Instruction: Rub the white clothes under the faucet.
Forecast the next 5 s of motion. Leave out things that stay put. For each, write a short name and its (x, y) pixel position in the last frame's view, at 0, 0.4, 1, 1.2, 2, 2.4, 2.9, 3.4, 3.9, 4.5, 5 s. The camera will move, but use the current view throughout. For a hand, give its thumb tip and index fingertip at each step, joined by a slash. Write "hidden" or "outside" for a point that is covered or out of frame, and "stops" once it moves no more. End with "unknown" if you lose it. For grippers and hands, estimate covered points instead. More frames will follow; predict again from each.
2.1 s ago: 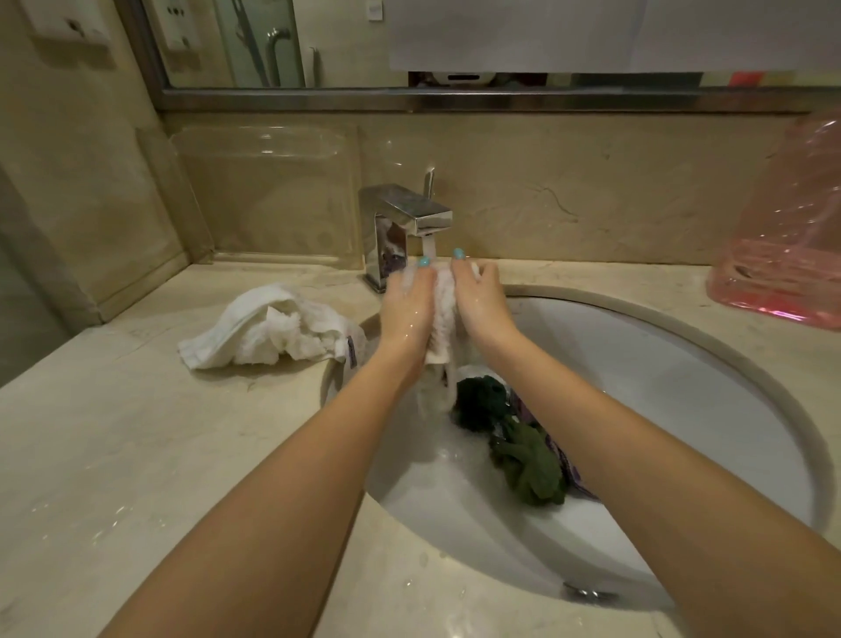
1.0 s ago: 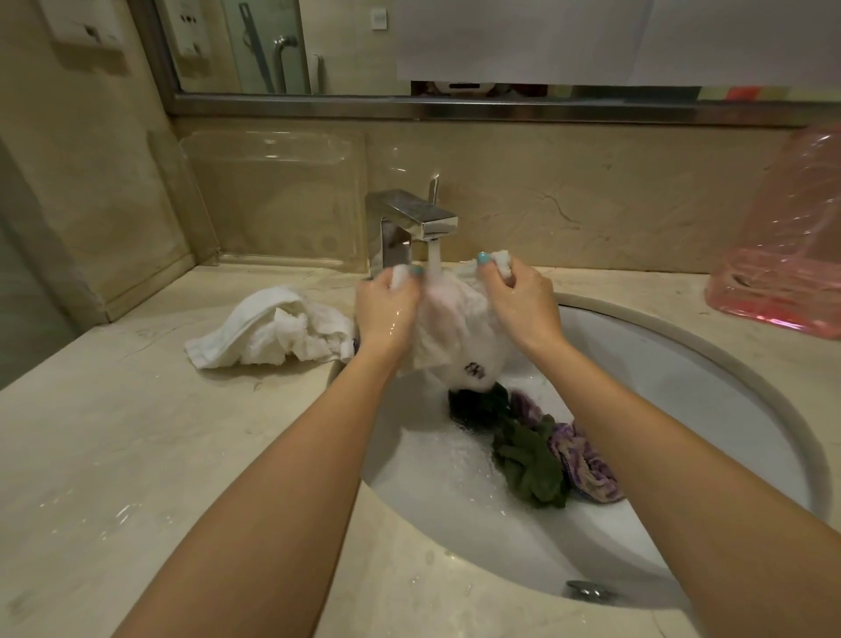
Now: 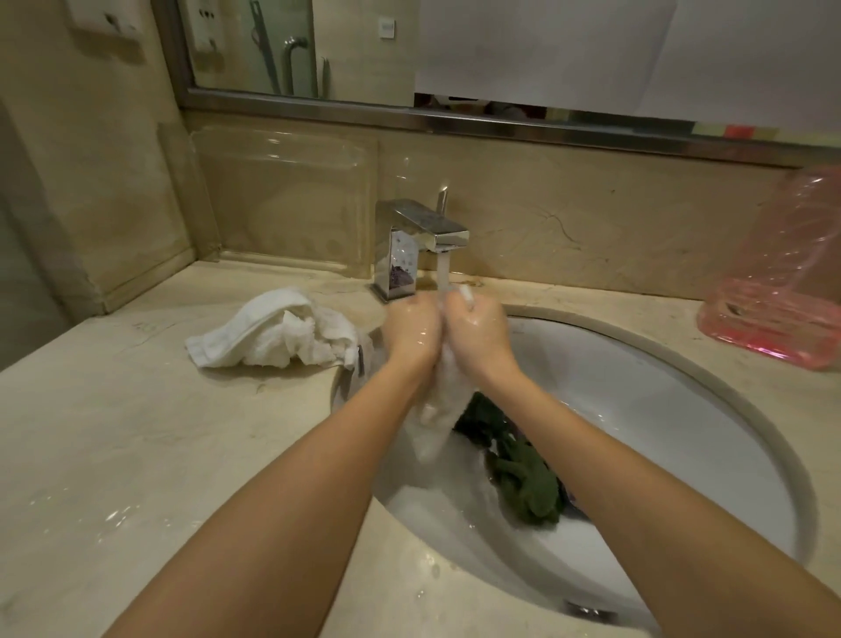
white cloth with pink print: (440, 381) (470, 364) (447, 336) (447, 320) (433, 371) (462, 414) (452, 398) (438, 399) (445, 412) (472, 398) (455, 392)
left hand: (422, 297)/(440, 315) (489, 309)/(480, 332) (430, 290)/(432, 294) (429, 271)/(423, 277) (409, 275)/(424, 299) (429, 271)/(440, 309) (472, 316)/(467, 332) (412, 278)/(428, 293) (424, 286)/(442, 304) (484, 266)/(487, 304) (428, 271)/(435, 294)
right hand: (453, 296)/(455, 321) (491, 258)/(497, 286) (487, 326)/(472, 328) (517, 302)/(499, 293) (437, 290)/(424, 326) (467, 290)/(453, 319) (490, 269)/(473, 300) (423, 290)/(429, 322) (446, 294)/(447, 321) (502, 280)/(483, 318) (481, 273)/(481, 301)

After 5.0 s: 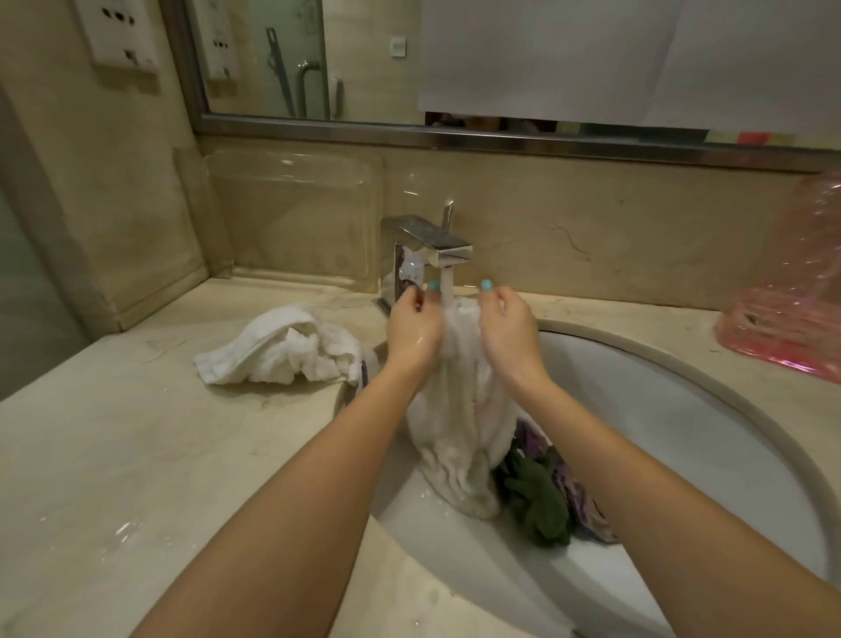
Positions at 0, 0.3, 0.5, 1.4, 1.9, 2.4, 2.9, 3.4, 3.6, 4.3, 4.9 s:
white cloth with pink print: (460, 408) (467, 435) (454, 428) (459, 412) (457, 407) (455, 434) (454, 408) (476, 397) (464, 389) (490, 347) (465, 344)
left hand: (433, 286)/(440, 308) (471, 304)/(473, 335) (445, 303)/(445, 322) (487, 310)/(483, 343) (417, 294)/(428, 319) (441, 292)/(451, 320) (442, 290)/(463, 314) (480, 274)/(497, 299) (449, 267)/(458, 287) (512, 354)/(497, 308) (472, 290)/(442, 287)
right hand: (485, 286)/(486, 315) (487, 299)/(471, 321) (455, 315)/(456, 336) (489, 275)/(470, 316) (459, 303)/(461, 328) (451, 300)/(444, 324) (477, 292)/(465, 320) (501, 279)/(472, 307) (469, 343)/(448, 384) (479, 279)/(471, 299) (488, 296)/(443, 327)

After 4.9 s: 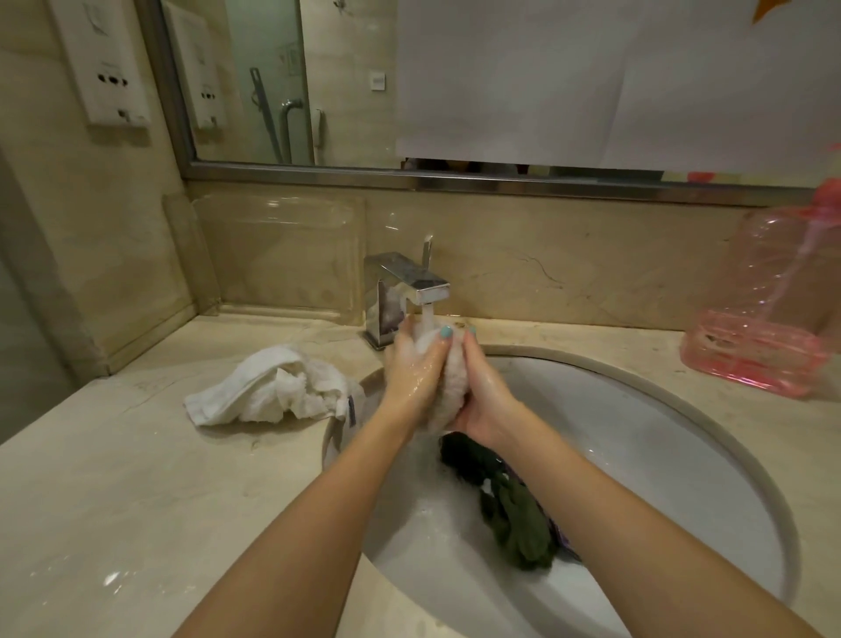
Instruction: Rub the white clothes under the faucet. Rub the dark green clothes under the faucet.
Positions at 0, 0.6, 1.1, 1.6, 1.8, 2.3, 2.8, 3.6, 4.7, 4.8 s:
white cloth with pink print: (447, 375) (438, 382) (335, 371) (275, 433) stops
dark green cloth: (467, 455) (467, 455) (467, 455) (467, 455) (467, 455) (477, 472) (496, 430) (433, 407) (441, 414) (452, 408)
left hand: (451, 325)/(423, 321) (429, 343)/(446, 359) (322, 313)/(315, 326) (296, 363)/(296, 344) (456, 377)/(454, 357) (462, 466)/(460, 457) (457, 419)/(454, 419) (406, 331)/(412, 340) (426, 352)/(416, 342) (420, 350)/(417, 343)
right hand: (467, 329)/(426, 359) (452, 343)/(437, 365) (345, 324)/(357, 319) (379, 405)/(377, 391) (475, 439)/(476, 429) (482, 480)/(484, 475) (531, 347)/(528, 356) (453, 342)/(443, 360) (462, 379)/(453, 378) (470, 372)/(464, 376)

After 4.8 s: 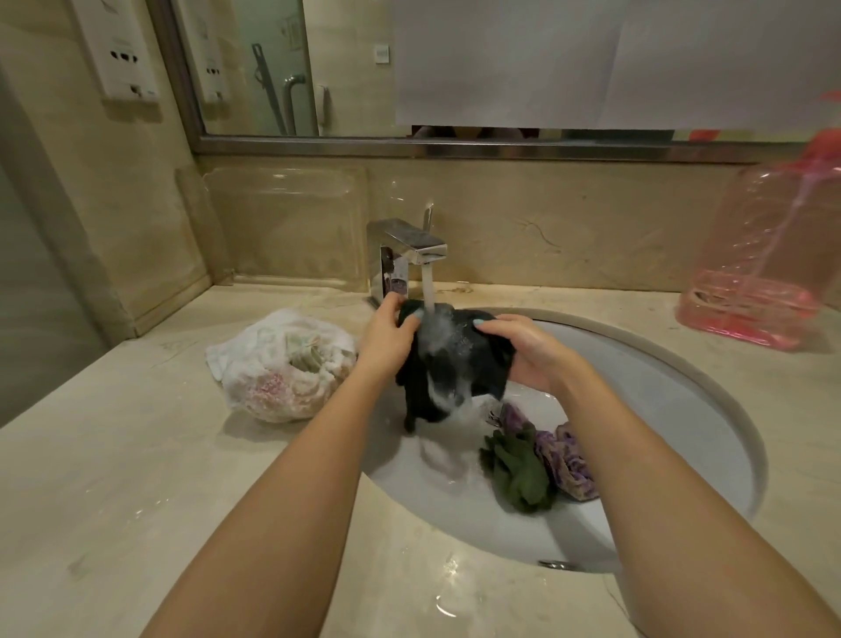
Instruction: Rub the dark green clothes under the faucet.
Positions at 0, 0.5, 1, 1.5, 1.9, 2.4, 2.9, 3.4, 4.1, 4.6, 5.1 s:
dark green cloth: (451, 362) (459, 377) (443, 354) (428, 362) (449, 360) (445, 341) (439, 318) (486, 357) (426, 323) (438, 343) (435, 360)
left hand: (421, 308)/(418, 303) (449, 321)/(441, 320) (399, 293)/(412, 298) (405, 300)/(419, 306) (432, 306)/(451, 319) (422, 317)/(430, 321) (393, 300)/(400, 300) (475, 311)/(489, 328) (415, 304)/(405, 284) (412, 302)/(406, 300) (412, 300)/(414, 303)
right hand: (467, 327)/(462, 333) (467, 332)/(466, 334) (458, 352)/(457, 355) (426, 303)/(414, 312) (446, 307)/(435, 323) (467, 299)/(457, 301) (470, 289)/(471, 294) (490, 293)/(482, 318) (431, 326)/(430, 315) (452, 315)/(447, 313) (424, 299)/(420, 322)

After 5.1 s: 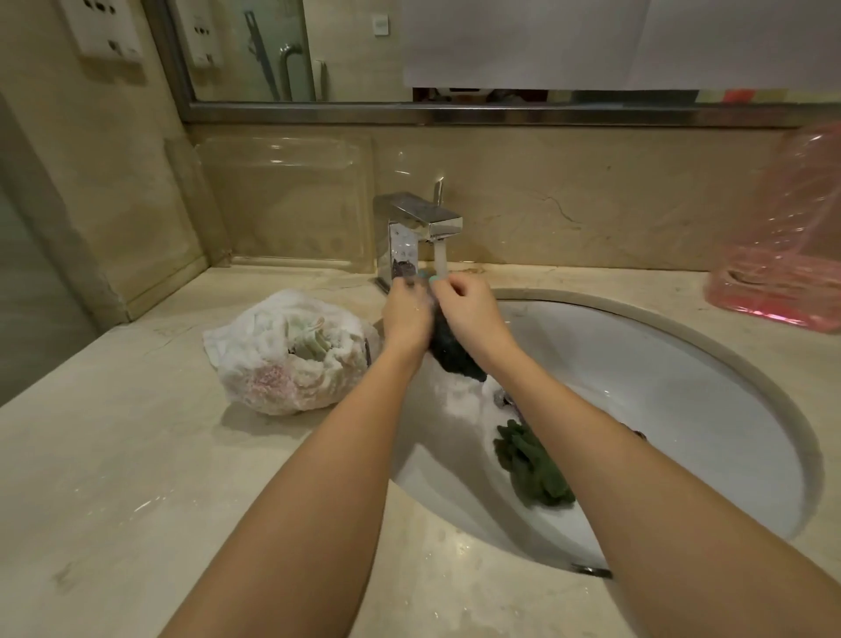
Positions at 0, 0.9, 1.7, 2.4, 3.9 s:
dark green cloth: (451, 345) (448, 324) (464, 334) (468, 335) (478, 345)
left hand: (424, 280)/(426, 284) (420, 272)/(426, 279) (476, 305)/(472, 333) (467, 317)/(455, 290) (474, 285)/(491, 304)
right hand: (438, 279)/(434, 304) (454, 275)/(450, 290) (509, 251)/(495, 254) (512, 272)/(508, 269) (486, 282)/(468, 295)

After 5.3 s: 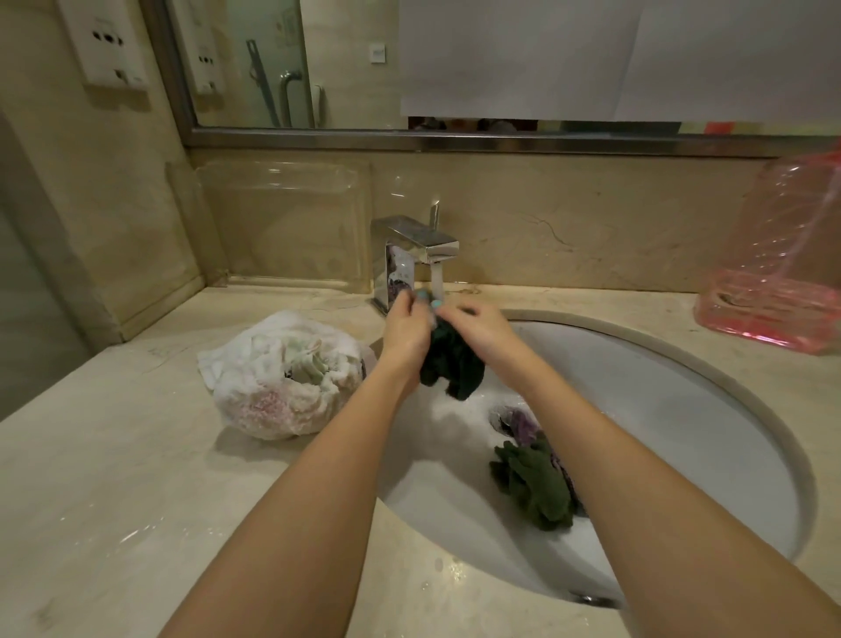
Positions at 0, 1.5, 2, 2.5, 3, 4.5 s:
dark green cloth: (449, 355) (444, 355) (451, 332) (442, 346) (446, 353) (459, 368)
left hand: (423, 298)/(436, 299) (429, 282)/(437, 284) (453, 298)/(449, 292) (420, 296)/(432, 304) (430, 303)/(448, 316) (444, 329)/(438, 342)
right hand: (434, 301)/(431, 320) (455, 329)/(442, 344) (472, 316)/(456, 326) (429, 300)/(421, 321) (434, 308)/(422, 321) (457, 320)/(454, 316)

